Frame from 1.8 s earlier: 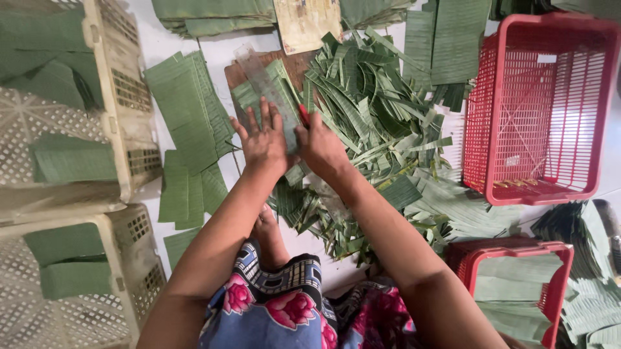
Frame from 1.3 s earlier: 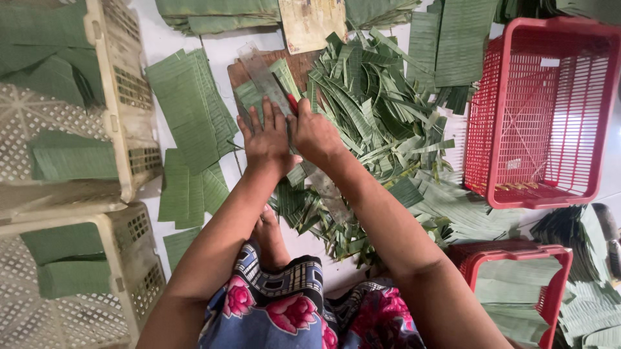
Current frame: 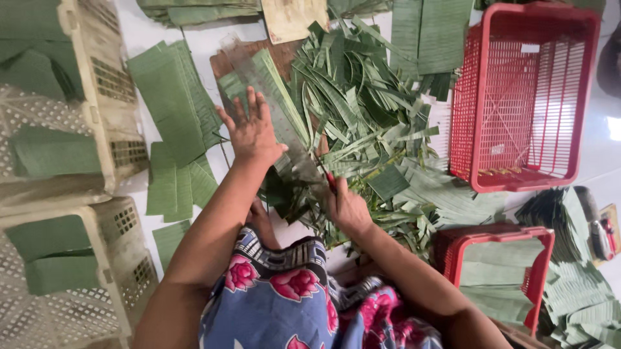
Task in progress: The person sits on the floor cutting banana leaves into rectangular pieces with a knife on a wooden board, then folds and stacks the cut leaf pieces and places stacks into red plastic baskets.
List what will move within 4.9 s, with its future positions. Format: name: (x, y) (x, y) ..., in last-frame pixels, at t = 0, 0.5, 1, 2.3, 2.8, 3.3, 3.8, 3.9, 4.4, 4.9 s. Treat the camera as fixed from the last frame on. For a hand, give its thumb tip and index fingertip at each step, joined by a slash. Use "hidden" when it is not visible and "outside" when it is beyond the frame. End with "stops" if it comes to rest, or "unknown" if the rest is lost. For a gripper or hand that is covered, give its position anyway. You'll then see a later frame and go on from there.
red utility knife: (331, 181) (276, 92) (291, 122) (269, 85) (316, 165) (335, 189) (272, 84) (270, 84) (325, 177) (274, 88)
right hand: (327, 190)/(336, 181) (273, 105)/(286, 99) (288, 135)/(300, 129) (263, 95)/(278, 91) (314, 178)/(322, 169) (332, 198)/(341, 188) (265, 90)/(280, 86) (265, 93)/(279, 87) (324, 194)/(335, 186) (270, 98)/(284, 92)

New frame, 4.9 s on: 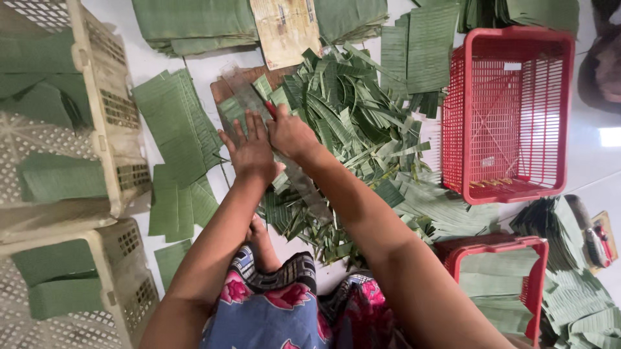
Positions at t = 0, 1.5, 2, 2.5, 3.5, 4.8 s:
red utility knife: (271, 109) (284, 132) (308, 165) (319, 140) (361, 142) (361, 142)
long metal ruler: (278, 147) (277, 144) (278, 147) (277, 148) (333, 113) (333, 113)
bunch of banana leaf trimmings: (296, 131) (296, 131) (305, 119) (315, 99) (305, 103) (305, 103)
left hand: (281, 167)/(254, 113) (281, 166)/(254, 111) (279, 165)/(250, 110) (278, 169)/(248, 112) (285, 173)/(247, 119) (233, 159)/(254, 157)
right hand: (266, 119)/(280, 112) (283, 141)/(294, 133) (308, 171)/(316, 166) (315, 134)/(324, 128) (267, 150)/(294, 135) (250, 180)/(269, 144)

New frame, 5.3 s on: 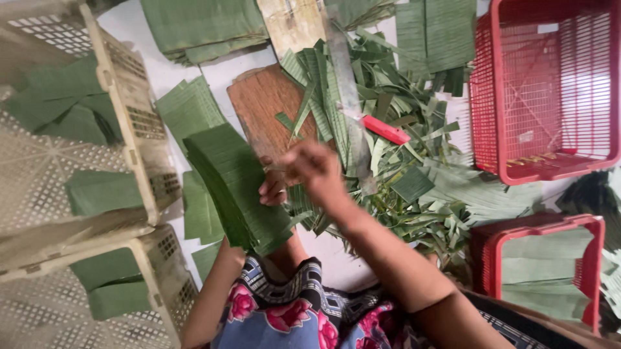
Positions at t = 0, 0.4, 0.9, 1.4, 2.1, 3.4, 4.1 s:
stack of rectangular banana leaf pieces: (236, 188) (244, 184) (308, 136) (459, 78) (524, 149) (514, 153) (543, 144)
left hand: (246, 171)/(268, 160) (243, 166)/(286, 157) (271, 133)/(279, 127) (305, 176)/(305, 188) (261, 184)/(264, 190) (263, 188)/(266, 194) (257, 194)/(262, 191)
right hand: (291, 157)/(288, 158) (320, 146)/(321, 136) (310, 145)/(318, 115) (442, 101)/(453, 79) (536, 150)/(525, 134) (509, 129)/(504, 123) (436, 44)/(476, 38)

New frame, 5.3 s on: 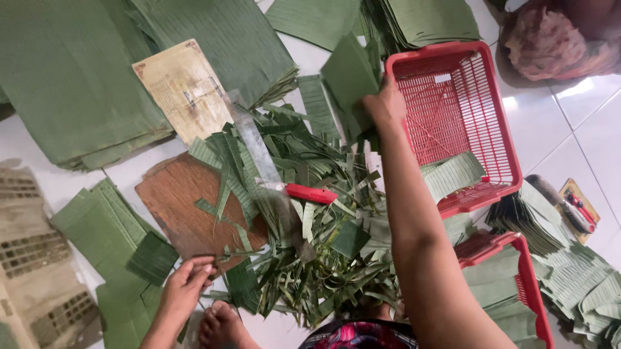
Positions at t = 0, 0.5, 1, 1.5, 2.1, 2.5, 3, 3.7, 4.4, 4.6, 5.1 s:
thick stack of uneven banana leaf pieces: (351, 85) (225, 212) (201, 241) (202, 242) (195, 237) (209, 240) (168, 273) (162, 267) (176, 251) (168, 259) (168, 252)
single wide banana leaf rectangle: hidden hidden hidden (222, 180) (223, 154) stops
left hand: (208, 268)/(212, 260) (224, 231)/(235, 209) (225, 242)/(224, 224) (207, 238)/(212, 224) (207, 237)/(214, 223) (205, 230)/(215, 214) (200, 241)/(215, 218) (218, 249)/(213, 218) (247, 279)/(238, 249) (238, 285)/(230, 252) (203, 211)/(213, 196)
right hand: (362, 97)/(383, 71) (257, 222)/(272, 172) (225, 224)/(225, 195) (258, 151)/(264, 141) (215, 234)/(216, 200) (231, 248)/(233, 206) (211, 267)/(206, 222) (219, 280)/(213, 265) (200, 291)/(193, 258) (208, 285)/(196, 260) (288, 305)/(278, 298)

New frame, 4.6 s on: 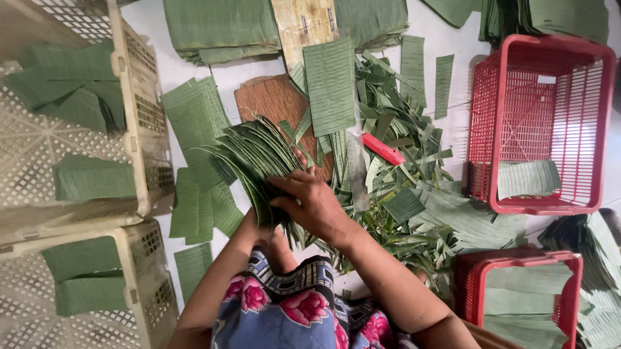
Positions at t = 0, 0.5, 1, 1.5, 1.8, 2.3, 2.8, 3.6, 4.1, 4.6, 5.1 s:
thick stack of uneven banana leaf pieces: (254, 167) (246, 166) (250, 177) (254, 184) stops
dark banana leaf strip: hidden (352, 263) (332, 253) (332, 253) (332, 253) (332, 253) (332, 253) hidden hidden hidden hidden
narrow banana leaf strip: hidden hidden hidden hidden hidden hidden hidden hidden hidden (313, 223) (335, 261)
left hand: (284, 222)/(284, 192) (273, 146)/(284, 135) (266, 168)/(277, 160) (262, 171)/(274, 164) (261, 172)/(273, 166) stops
right hand: (275, 204)/(271, 179) (337, 248)/(327, 241) (287, 197)/(301, 150) (293, 196)/(312, 151) (305, 184)/(306, 152) (292, 195)/(304, 163) (303, 184)/(304, 174) (304, 189)/(303, 158) (291, 193)/(304, 174) (338, 234)/(338, 223) (302, 201)/(306, 154)

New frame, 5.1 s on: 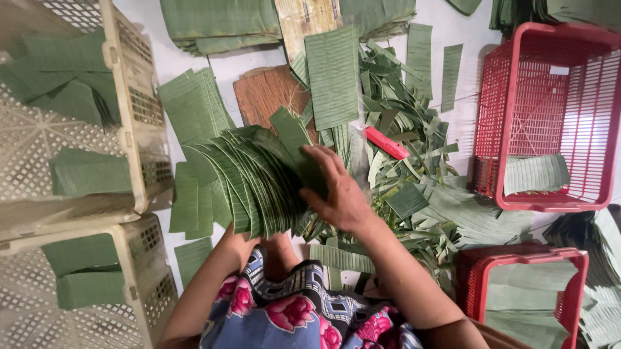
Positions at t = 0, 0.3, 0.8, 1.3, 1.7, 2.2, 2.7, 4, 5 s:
right hand: (303, 195)/(308, 147) (296, 198)/(306, 157) (294, 191)/(303, 164) (311, 180)/(314, 156) (303, 177)/(306, 166) (303, 198)/(310, 177) (289, 191)/(298, 156) (291, 186)/(302, 145) (298, 183)/(304, 151)

